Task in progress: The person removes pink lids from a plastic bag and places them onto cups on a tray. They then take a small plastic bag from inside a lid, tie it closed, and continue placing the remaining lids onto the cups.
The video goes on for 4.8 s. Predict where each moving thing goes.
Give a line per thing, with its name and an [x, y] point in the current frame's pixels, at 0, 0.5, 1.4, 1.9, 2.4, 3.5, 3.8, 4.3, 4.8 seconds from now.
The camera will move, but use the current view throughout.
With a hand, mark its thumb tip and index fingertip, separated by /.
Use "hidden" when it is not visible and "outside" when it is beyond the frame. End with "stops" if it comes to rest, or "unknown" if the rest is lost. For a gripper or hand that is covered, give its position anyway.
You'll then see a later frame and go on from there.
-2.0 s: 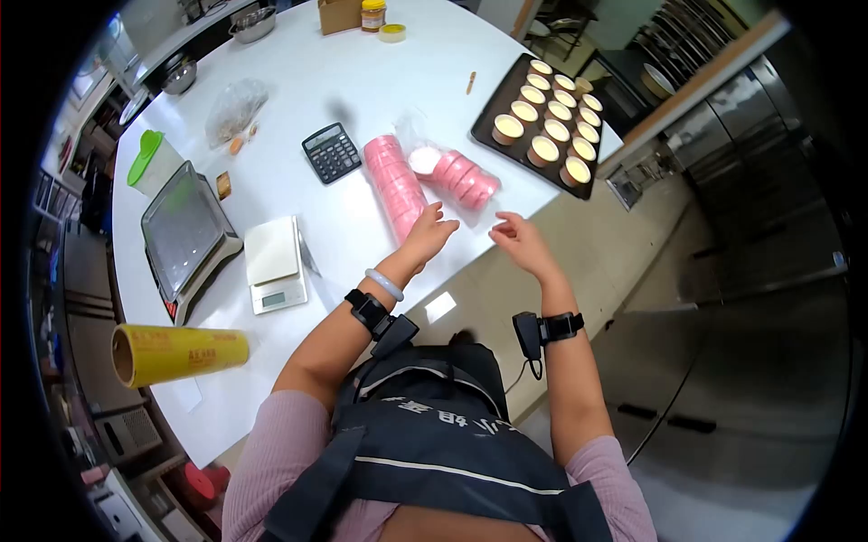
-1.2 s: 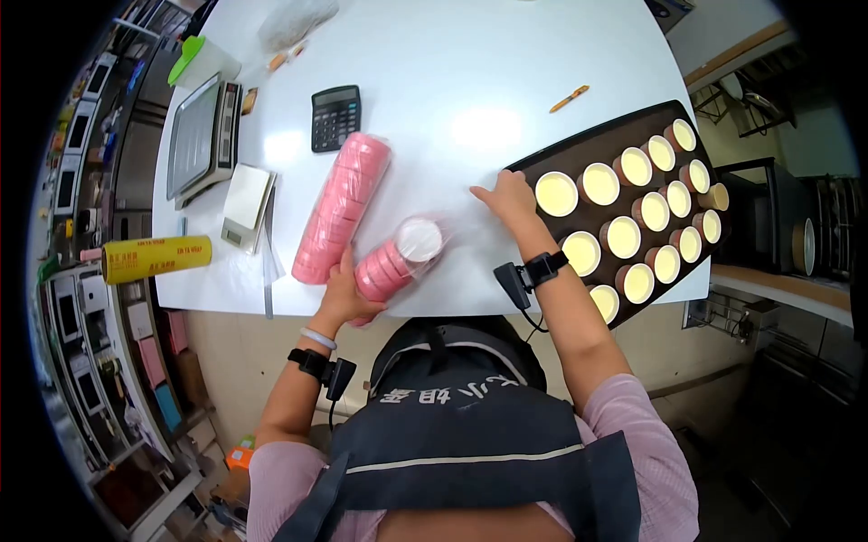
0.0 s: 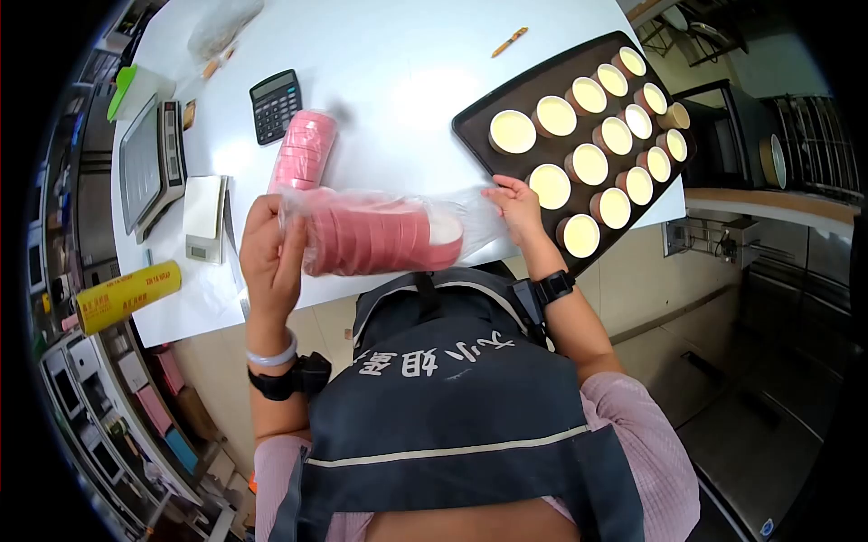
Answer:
opened clear plastic lid bag: [387, 233] [383, 222] [342, 220] stops
round pink lid: hidden hidden hidden [486, 155] [499, 172] [499, 125] [505, 131] stops
round pink lid: hidden hidden hidden [452, 183] [469, 210] [452, 150] [477, 149] [557, 104] [550, 107]
round pink lid: hidden hidden hidden [453, 216] [450, 240] [447, 197] [467, 206] [481, 209] [472, 204]
left hand: [304, 216]/[307, 227] [279, 199]/[274, 195] [412, 219]/[429, 204] [459, 193]/[454, 155] [454, 217]/[486, 149] [453, 167]/[450, 130] [473, 138]/[479, 141] [490, 154]/[498, 167] [480, 153]/[488, 161]
right hand: [489, 185]/[494, 174] [477, 184]/[475, 179] [456, 206]/[466, 201] [518, 144]/[503, 146] [503, 158]/[505, 155] [480, 127]/[491, 101] [483, 139]/[474, 104] [537, 105]/[568, 86] [529, 108]/[542, 95]

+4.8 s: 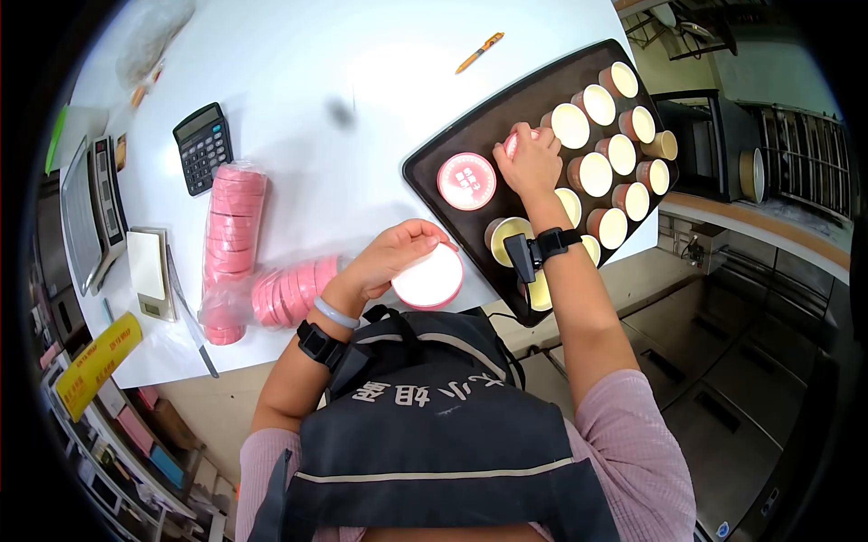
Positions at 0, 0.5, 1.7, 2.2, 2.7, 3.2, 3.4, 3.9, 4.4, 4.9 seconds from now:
opened clear plastic lid bag: [292, 291] [292, 291] [292, 291] [299, 293] [341, 277] [334, 268] [307, 267] stops
round pink lid: [427, 275] [456, 255] [505, 245] stops
round pink lid: hidden hidden hidden hidden hidden hidden [387, 262] [413, 339] [578, 319] [548, 299]
left hand: [437, 233]/[445, 237] [451, 255]/[458, 221] [470, 251]/[468, 222] [269, 307]/[271, 311] [283, 286]/[297, 263] [285, 270]/[284, 252] [268, 269]/[247, 255] [416, 358]/[414, 291] [514, 354]/[517, 314] [507, 359]/[503, 314]
right hand: [498, 145]/[515, 128] [455, 293]/[500, 204] [482, 254]/[503, 218] [351, 283]/[354, 278] [373, 278]/[380, 236] [384, 264]/[399, 223] [403, 256]/[421, 221] [433, 339]/[442, 281] [546, 316]/[564, 280] [524, 292]/[531, 274]

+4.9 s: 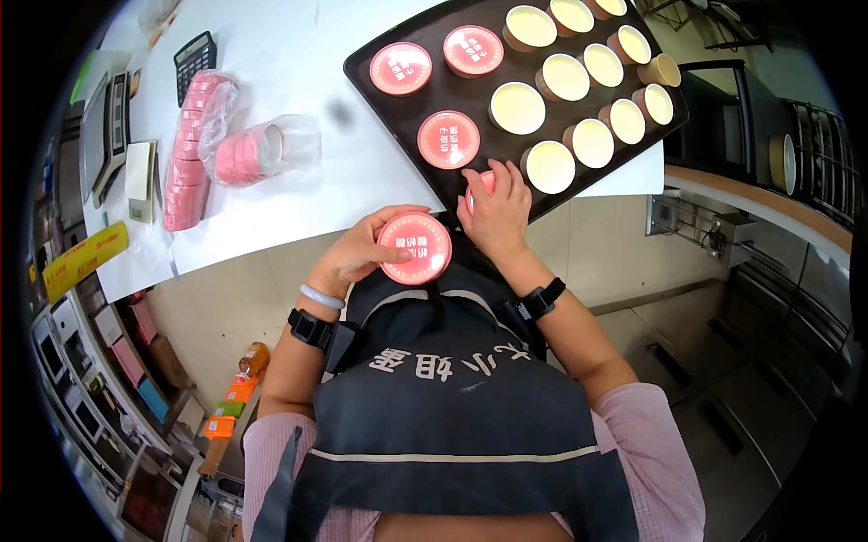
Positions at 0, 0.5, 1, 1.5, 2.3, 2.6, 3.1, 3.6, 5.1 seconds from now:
round pink lid: [414, 248] [417, 216] [520, 180] [538, 161] [537, 163] [535, 162] [531, 153] stops
round pink lid: hidden hidden [470, 223] [456, 210] [458, 187] [469, 185] [493, 155] [505, 102] [524, 94]
round pink lid: hidden hidden hidden hidden hidden hidden [463, 166] [452, 165] [445, 161]
left hand: [413, 255]/[424, 207] [422, 221]/[437, 177] [471, 199]/[483, 184] [458, 192]/[466, 171] [460, 167]/[470, 148] [466, 159]/[479, 146] [468, 132]/[478, 127] [447, 135]/[453, 127] [436, 130]/[445, 124]
right hand: [466, 195]/[468, 167] [456, 217]/[484, 168] [495, 193]/[525, 145] [523, 166]/[542, 131] [522, 172]/[532, 144] [514, 169]/[527, 143] [473, 175]/[489, 111] [485, 113]/[497, 76] [511, 104]/[505, 80]

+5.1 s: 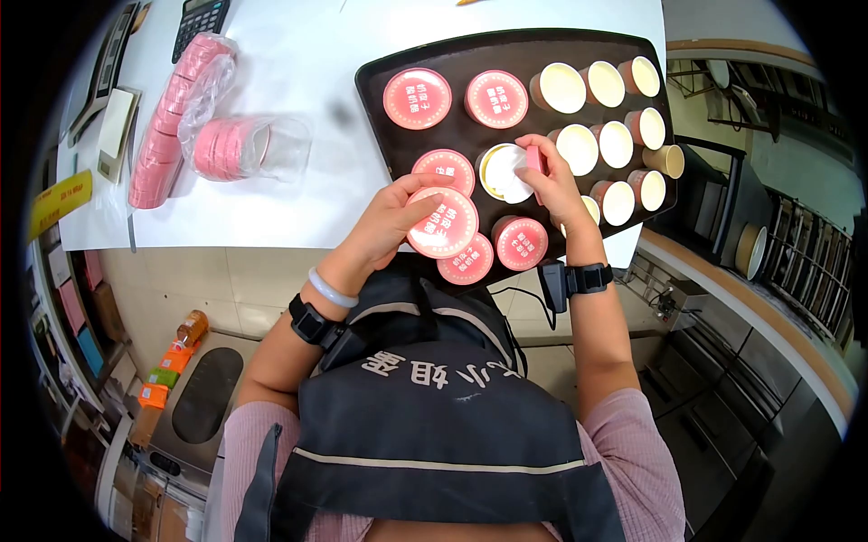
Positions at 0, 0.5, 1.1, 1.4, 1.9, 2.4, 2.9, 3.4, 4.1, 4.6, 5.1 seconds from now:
round pink lid: [534, 163] [544, 212] [452, 211] [447, 208] [478, 219] [486, 220] [456, 220] [436, 255] [453, 280] [453, 278] [467, 263]
round pink lid: [441, 222] [452, 277] [407, 269] [404, 263] [416, 288] [414, 297] [413, 305] [388, 313] [395, 331] [393, 324] [409, 318]
white round lid liner: [506, 172] [506, 172] [511, 173] [530, 183] [490, 223] [486, 224] [453, 220] [436, 255] [452, 282] [449, 277] [462, 264]
left hand: [441, 190]/[450, 180] [490, 217]/[501, 222] [436, 210]/[446, 213] [431, 207]/[442, 211] [457, 223]/[475, 220] [451, 229]/[476, 223] [437, 236]/[446, 219] [411, 247]/[421, 240] [433, 269]/[435, 269] [440, 260]/[439, 260] [457, 253]/[462, 248]
right hand: [519, 170]/[520, 141] [579, 206]/[547, 153] [522, 158]/[541, 154] [544, 171]/[546, 169] [510, 253]/[522, 247] [507, 256]/[509, 253] [462, 258]/[467, 242] [452, 249]/[461, 207] [437, 245]/[444, 239] [573, 486]/[598, 454] [577, 354]/[606, 251]

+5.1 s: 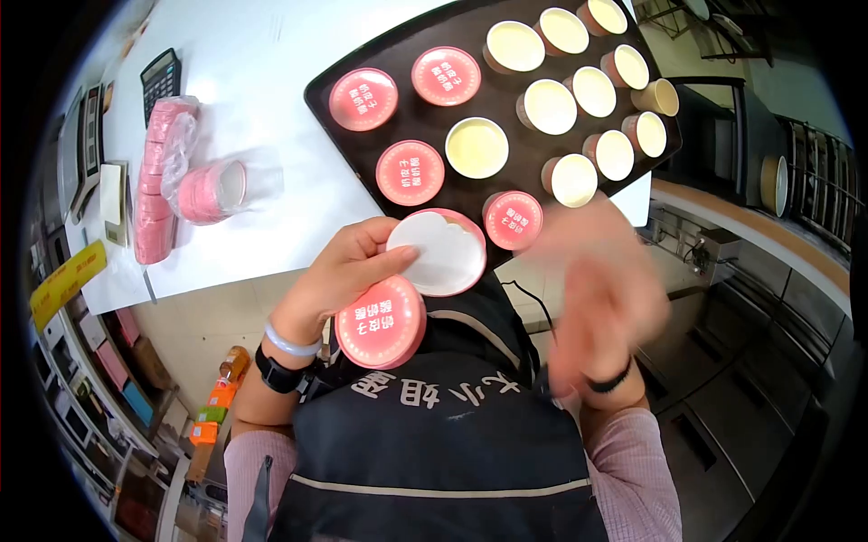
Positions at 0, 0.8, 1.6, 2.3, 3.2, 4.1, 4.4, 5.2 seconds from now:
opened clear plastic lid bag: [216, 188] [216, 188] [216, 188] [216, 188] [216, 188] [215, 188] [223, 186] [235, 185]
round pink lid: [437, 252] [465, 221] [468, 149] [468, 144] [480, 157] stops
round pink lid: [380, 321] [419, 304] [407, 219] [405, 202] [566, 180] [562, 187] stops
white round lid liner: [434, 255] [461, 223] hidden hidden hidden hidden hidden hidden
left hand: [416, 245]/[427, 237] [452, 241]/[460, 223] [411, 155]/[416, 152] [405, 139]/[414, 147] [571, 168]/[560, 168] [173, 199]/[169, 195] [174, 200]/[184, 201] [176, 174]/[198, 161]
right hand: [522, 344]/[548, 201] [506, 181]/[449, 156] [454, 172]/[448, 116] [455, 172]/[439, 122] [550, 180]/[588, 148] [315, 198]/[316, 192] [217, 197]/[228, 181] [231, 193]/[254, 151]

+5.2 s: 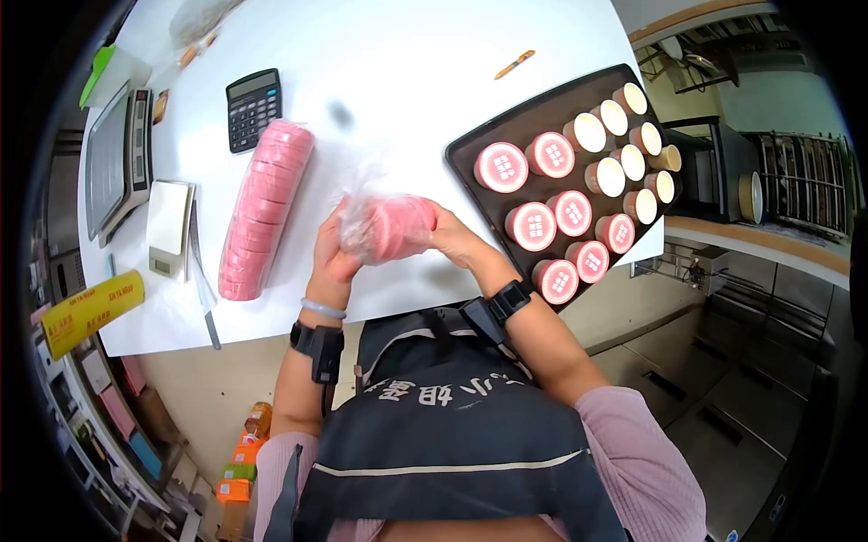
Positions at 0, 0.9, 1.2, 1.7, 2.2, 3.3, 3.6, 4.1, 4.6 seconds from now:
opened clear plastic lid bag: [380, 225] [325, 178] [330, 190] [333, 210] stops
round pink lid: hidden [408, 215] [418, 212] [418, 214] [645, 164] [598, 175] [595, 174] [607, 189] [607, 189]
round pink lid: hidden hidden hidden hidden [426, 218] [426, 218] [426, 218] [422, 219] [594, 133]
left hand: [347, 201]/[373, 193] [280, 172]/[299, 151] [350, 202]/[336, 199] [380, 210]/[390, 210] [421, 212]/[411, 202] [592, 174]/[581, 174] [595, 175]/[584, 179] [397, 204]/[384, 197] [460, 148]/[453, 144]
right hand: [401, 230]/[403, 196] [426, 220]/[426, 192] [434, 221]/[442, 193] [414, 231]/[410, 179] [633, 162]/[634, 140] [590, 176]/[594, 158] [585, 176]/[588, 159] [447, 238]/[432, 195] [575, 145]/[593, 106]

